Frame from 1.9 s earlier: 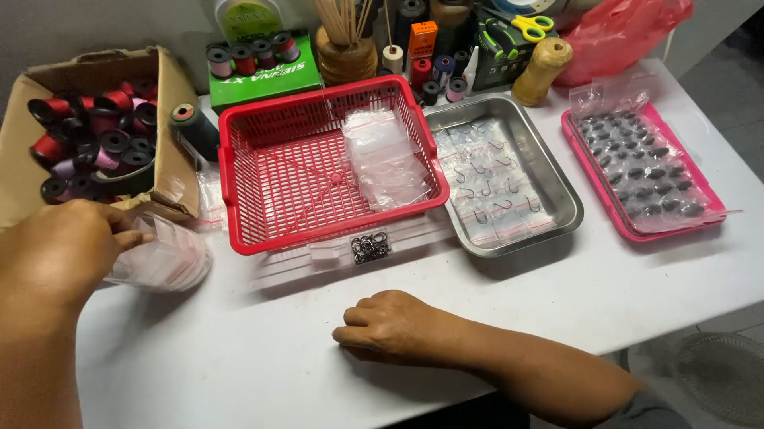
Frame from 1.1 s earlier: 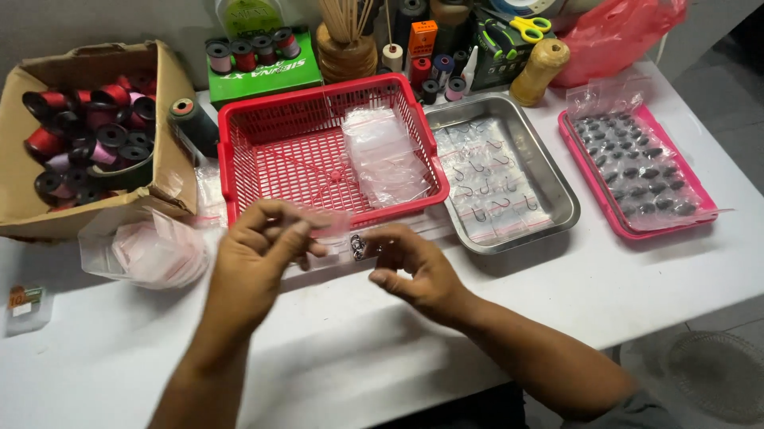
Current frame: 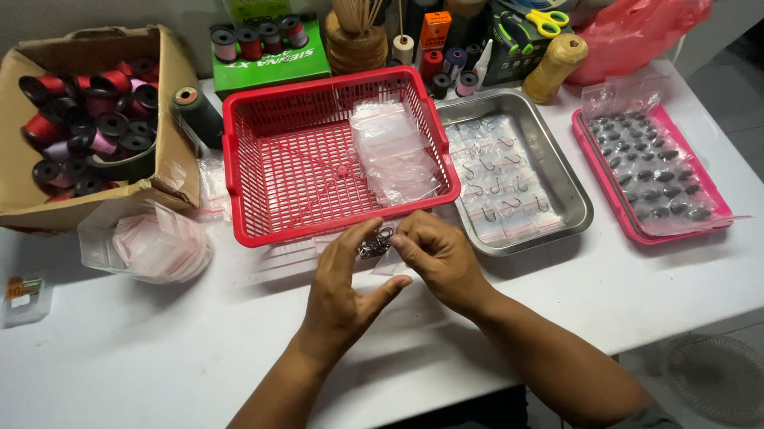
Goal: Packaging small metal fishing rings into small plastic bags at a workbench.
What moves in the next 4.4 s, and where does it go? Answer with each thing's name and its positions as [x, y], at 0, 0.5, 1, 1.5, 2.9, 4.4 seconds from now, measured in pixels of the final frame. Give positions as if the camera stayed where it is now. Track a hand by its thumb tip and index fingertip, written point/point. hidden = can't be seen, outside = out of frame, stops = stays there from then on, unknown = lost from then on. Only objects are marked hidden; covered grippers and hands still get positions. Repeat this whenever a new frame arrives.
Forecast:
small clear zip bag: [389, 256] [389, 247] [386, 239] [389, 235] [375, 249] [349, 234]
left hand: [411, 276]/[377, 218] [397, 258]/[387, 227] [393, 264]/[381, 227] [375, 248]/[377, 242] [384, 267]/[371, 222] [360, 248]/[339, 216]
right hand: [392, 237]/[408, 264] [413, 227]/[407, 223] [399, 244]/[402, 247] [398, 244]/[393, 264] [382, 264]/[370, 268] [379, 246]/[386, 240]

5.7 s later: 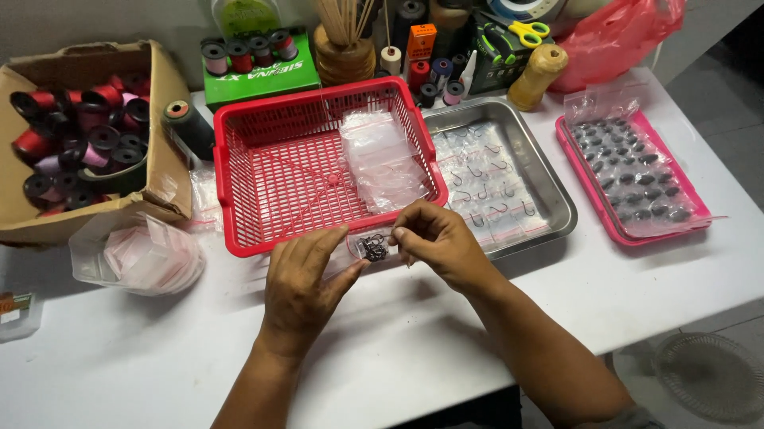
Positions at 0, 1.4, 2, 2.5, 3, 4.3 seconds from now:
small metal fishing hook: [392, 241] [375, 246] [360, 253] hidden hidden hidden
left hand: [363, 263]/[346, 229] [380, 268]/[366, 235] [374, 268]/[348, 224] [362, 257]/[367, 256] [363, 257]/[367, 256] [360, 250]/[367, 245]
right hand: [395, 233]/[392, 228] [378, 248]/[376, 254] [377, 249]/[367, 252] [387, 245]/[377, 243] [381, 249]/[367, 238] [382, 249]/[375, 248]

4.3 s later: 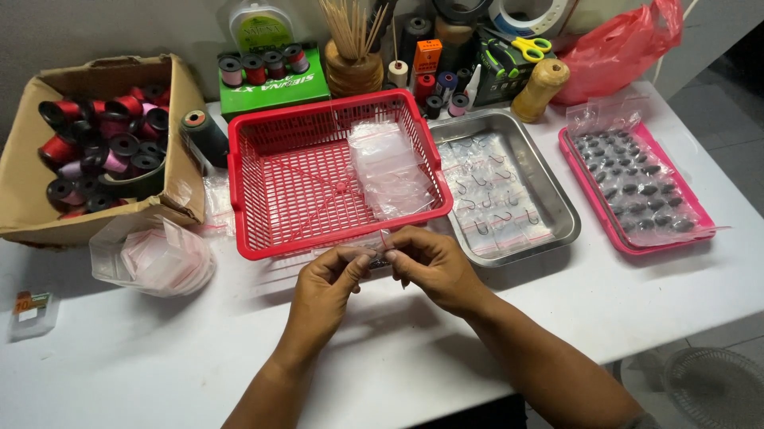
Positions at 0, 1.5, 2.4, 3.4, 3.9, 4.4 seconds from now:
small clear zip bag: [370, 248] [371, 244] [375, 251] [378, 255] [378, 262] [380, 264]

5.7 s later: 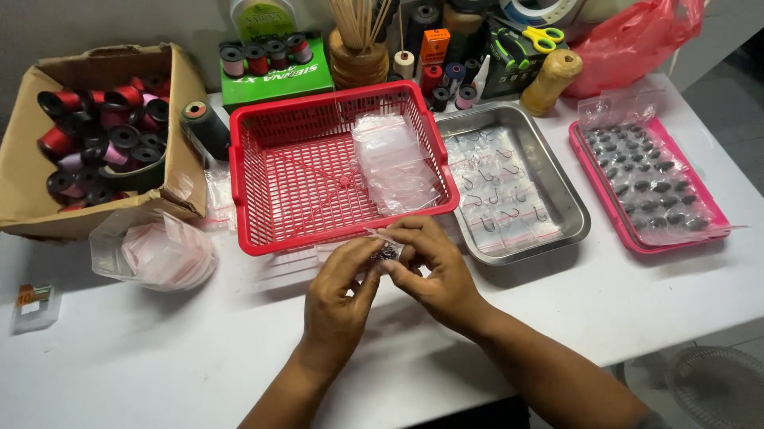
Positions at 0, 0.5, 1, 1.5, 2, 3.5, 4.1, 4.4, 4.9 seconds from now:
small clear zip bag: [383, 245] [384, 254] [391, 258] [392, 260] [393, 258] [389, 260] [386, 260] stops
left hand: [381, 268]/[380, 244] [373, 257]/[375, 258] [379, 262]/[380, 261] [380, 264]/[383, 262] [381, 262]/[383, 263] [378, 263]/[380, 266] [373, 261]/[373, 263] stops
right hand: [386, 265]/[382, 232] [387, 259]/[386, 255] [387, 263]/[390, 256] [395, 261]/[402, 254] [389, 264]/[396, 259] [394, 261]/[400, 256] [397, 256]/[402, 253] [398, 253]/[403, 252] [397, 254]/[395, 245]

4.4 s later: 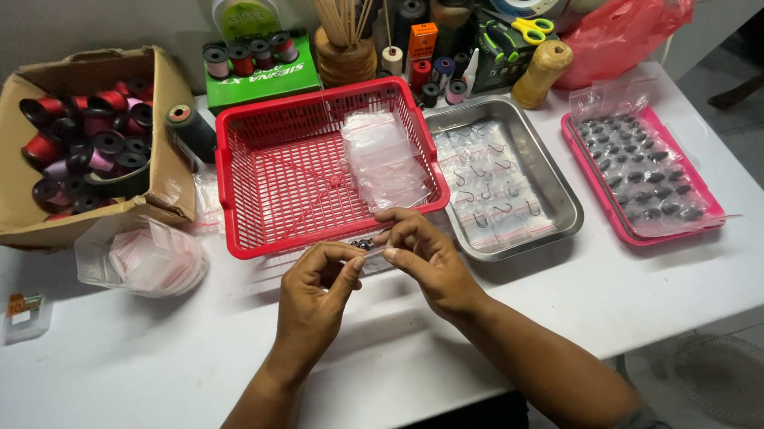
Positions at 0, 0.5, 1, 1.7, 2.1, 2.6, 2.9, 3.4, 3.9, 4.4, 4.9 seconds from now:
small clear zip bag: [375, 260] [374, 263] [381, 272] hidden hidden [465, 139] stops
left hand: [362, 260]/[362, 265] [360, 262]/[363, 263] [380, 278]/[379, 276] [426, 305]/[426, 308] [426, 297]/[426, 301] [428, 299]/[426, 302] [429, 299]/[427, 302] [429, 299]/[427, 302] [429, 300]/[427, 303] [429, 302]/[426, 302] [421, 306]/[420, 306]
right hand: [389, 253]/[393, 252] [387, 254]/[385, 245] [382, 275]/[386, 275] [518, 153]/[523, 149] [488, 125]/[491, 123] [478, 149]/[486, 152] [481, 147]/[488, 153] [483, 154]/[487, 153] [483, 155]/[486, 152] [483, 144]/[486, 136] [450, 240]/[458, 238]

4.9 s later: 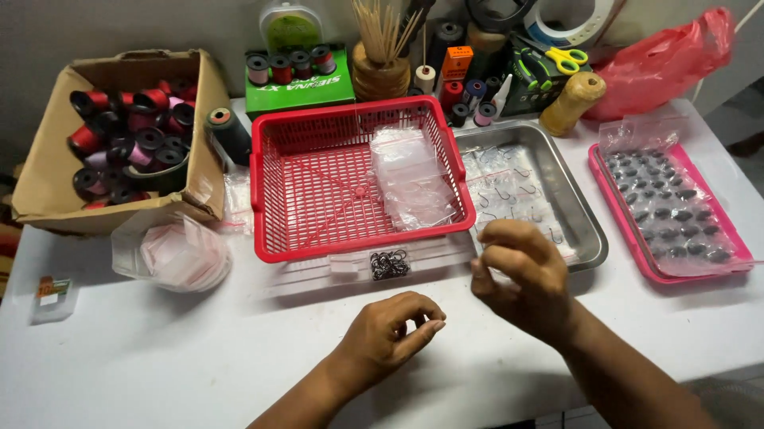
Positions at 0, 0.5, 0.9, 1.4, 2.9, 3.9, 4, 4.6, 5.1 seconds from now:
small clear zip bag: hidden hidden hidden hidden [229, 194] [427, 246] [428, 247] [419, 251] [411, 251]
left hand: [440, 323]/[439, 324] [158, 246]/[162, 233] [152, 239]/[155, 238] [144, 238]/[150, 239] [224, 214]/[231, 219] [418, 242]/[419, 244] [416, 249]/[413, 250] [410, 253]/[407, 249] [412, 256]/[407, 246]
right hand: [476, 261]/[485, 259] [406, 315]/[400, 314] [403, 307]/[399, 312] [406, 308]/[405, 314] [408, 299]/[405, 301] [440, 233]/[433, 252] [442, 233]/[431, 251] [438, 237]/[424, 247] [425, 259]/[425, 249]

